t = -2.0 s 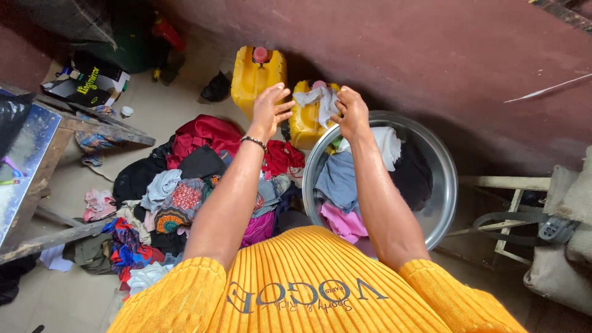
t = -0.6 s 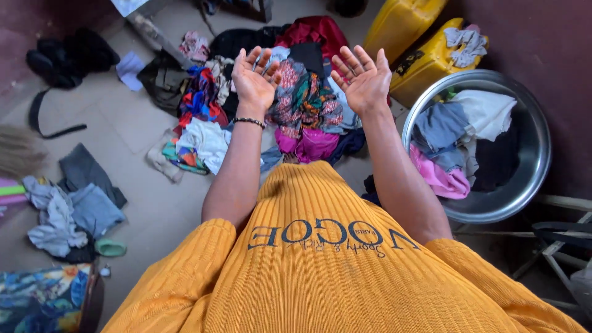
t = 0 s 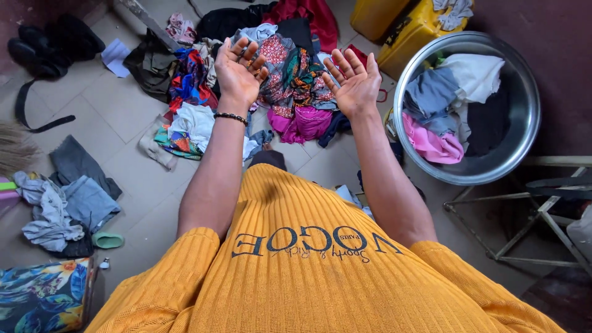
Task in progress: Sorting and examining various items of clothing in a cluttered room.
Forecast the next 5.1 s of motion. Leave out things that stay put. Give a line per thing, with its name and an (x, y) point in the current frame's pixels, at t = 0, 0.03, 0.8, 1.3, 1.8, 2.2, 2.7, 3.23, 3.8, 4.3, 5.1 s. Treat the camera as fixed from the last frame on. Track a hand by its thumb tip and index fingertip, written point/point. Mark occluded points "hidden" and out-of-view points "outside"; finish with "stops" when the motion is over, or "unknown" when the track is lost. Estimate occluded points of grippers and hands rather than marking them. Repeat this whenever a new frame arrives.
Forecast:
black shorts: (295, 32) (295, 32) (295, 32) (295, 32) (295, 32) (288, 51) (282, 51) (284, 72) (288, 19) (338, 59) (325, 17)
multicoloured patterned cloth: (291, 74) (291, 74) (291, 74) (291, 74) (278, 72) (281, 84) (297, 133) stops
left hand: (224, 41)/(243, 43) (223, 41)/(242, 42) (213, 3)/(228, 13) (256, 23)/(261, 29) (268, 65)/(269, 53) (265, 83)/(264, 83) (256, 55)/(253, 48) (246, 20)/(253, 3) outside (300, 19)/(297, 3) outside
right hand: (372, 56)/(346, 51) (371, 57)/(345, 51) (329, 38)/(312, 40) (310, 41)/(303, 43) (284, 70)/(282, 59) (276, 69)/(281, 58) (284, 55)/(280, 52) (304, 22)/(302, 14) (339, 32)/(340, 13) (407, 38)/(420, 22) outside

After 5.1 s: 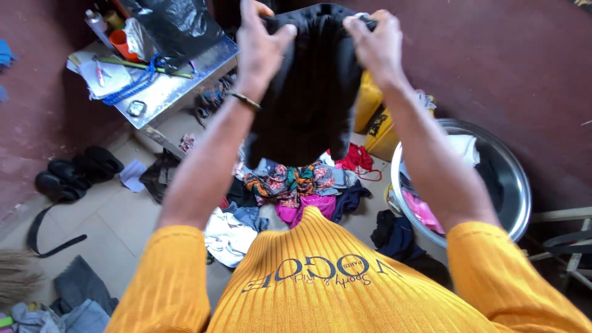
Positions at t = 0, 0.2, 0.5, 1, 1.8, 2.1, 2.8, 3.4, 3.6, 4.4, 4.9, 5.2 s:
black shorts: (305, 88) (304, 79) (307, 63) (322, 122) (301, 118) (300, 119) (373, 157) (499, 196) (515, 191) (482, 187) stops
left hand: (299, 25)/(278, 16) (287, 24)/(295, 16) (290, 55)/(296, 36) (292, 105)/(295, 90) (276, 107)/(269, 93) (279, 117)/(286, 108) (352, 148)/(360, 153) (490, 176)/(487, 174) (472, 175)/(460, 170) (265, 143)/(274, 143) (242, 146)/(252, 147) (255, 147)/(263, 149)
right hand: (339, 26)/(354, 27) (315, 47)/(331, 13) (340, 34)/outside (348, 92)/(341, 84) (330, 100)/(331, 92) (323, 76)/(324, 71) (403, 168)/(391, 165) (522, 224)/(521, 220) (529, 223)/(514, 223) (397, 135)/(375, 137) (341, 146)/(327, 150) (323, 148)/(314, 152)

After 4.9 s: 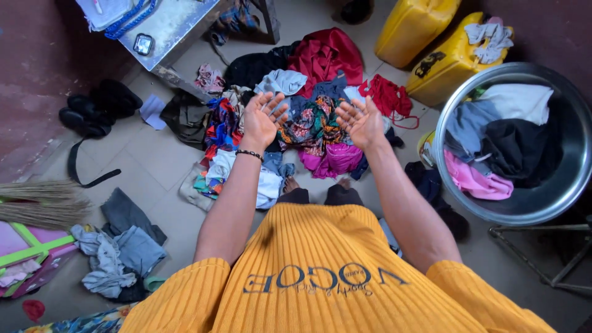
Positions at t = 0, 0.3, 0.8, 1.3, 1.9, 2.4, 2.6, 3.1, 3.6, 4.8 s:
multicoloured patterned cloth: (313, 125) (313, 125) (313, 125) (310, 109) (304, 107) (306, 101) (311, 104) (351, 202) stops
turquoise garment: hidden hidden (269, 89) (274, 95) (280, 102) (283, 104) (294, 93) (304, 59) (320, 42) (308, 49)
light grey-blue cloth: (279, 108) (279, 108) (279, 108) (285, 101) (345, 84) stops
left hand: (260, 95)/(270, 96) (273, 94)/(281, 97) (278, 103)/(282, 105) (294, 107)/(292, 108) (284, 102)/(279, 108) (289, 102)/(281, 104) (294, 97)/(294, 102) (289, 58)/(291, 62) outside/(293, 7) outside
right hand: (368, 101)/(351, 103) (348, 98)/(336, 102) (308, 95)/(307, 93) (309, 109)/(305, 94) (321, 98)/(335, 84) (315, 100)/(315, 93) (314, 106)/(315, 99) (318, 85)/(328, 56) (318, 56)/(342, 33) outside

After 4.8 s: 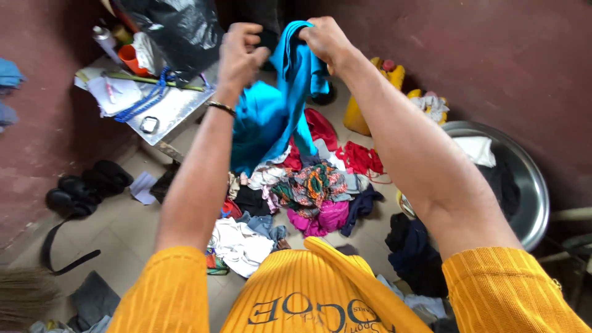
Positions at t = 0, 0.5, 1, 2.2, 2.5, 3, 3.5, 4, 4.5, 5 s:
turquoise garment: (278, 106) (310, 111) (317, 100) (300, 54) (319, 76) (306, 123) (290, 80) (297, 104) (282, 57) (283, 76)
left hand: (275, 55)/(266, 30) (267, 67)/(278, 59) (316, 42)/(306, 36) (194, 6)/(195, 5) (272, 93)/(271, 83) (223, 97)/(223, 95) (176, 59)/(168, 67) (237, 31)/(231, 40) (256, 52)/(222, 9) (230, 35)/(245, 22)
right hand: (297, 36)/(299, 45) (330, 52)/(329, 46) (315, 22)/(309, 29) (410, 5)/outside (367, 56)/(371, 40) (382, 82)/(386, 77) (409, 56)/(410, 51) (327, 23)/(325, 12) (311, 18)/(298, 11) (341, 19)/(334, 6)

